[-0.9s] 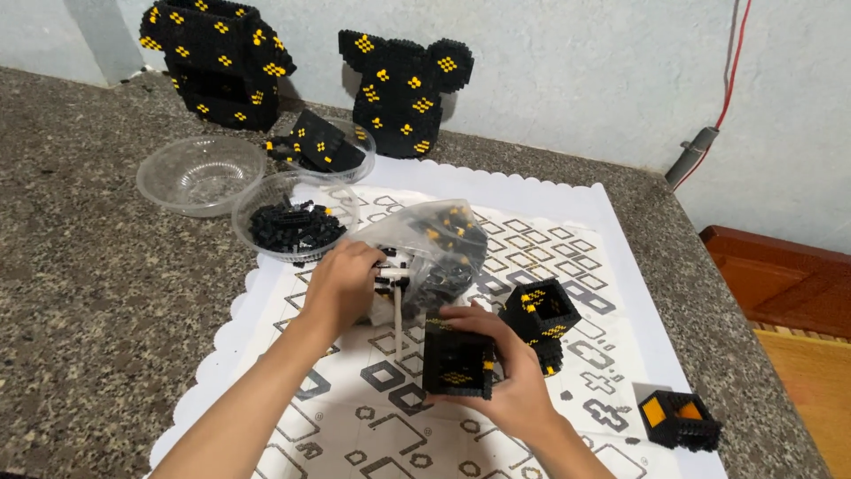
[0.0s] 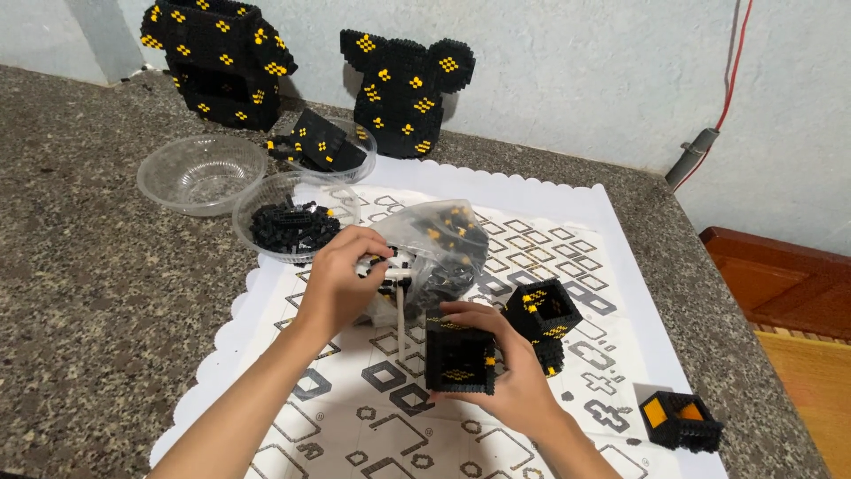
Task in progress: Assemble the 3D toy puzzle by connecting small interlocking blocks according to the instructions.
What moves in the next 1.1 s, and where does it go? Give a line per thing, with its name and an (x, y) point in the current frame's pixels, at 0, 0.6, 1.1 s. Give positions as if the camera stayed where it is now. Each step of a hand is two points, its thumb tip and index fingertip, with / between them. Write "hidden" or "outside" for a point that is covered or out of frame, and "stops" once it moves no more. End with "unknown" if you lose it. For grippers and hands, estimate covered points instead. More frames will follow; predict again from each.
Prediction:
hollow black block assembly with yellow accents: (460, 357) (462, 349) (482, 340)
left hand: (381, 263)/(391, 258) (419, 276)/(432, 262) (479, 305)/(495, 297)
right hand: (431, 391)/(452, 320) (430, 383)/(456, 306) (445, 364)/(479, 293)

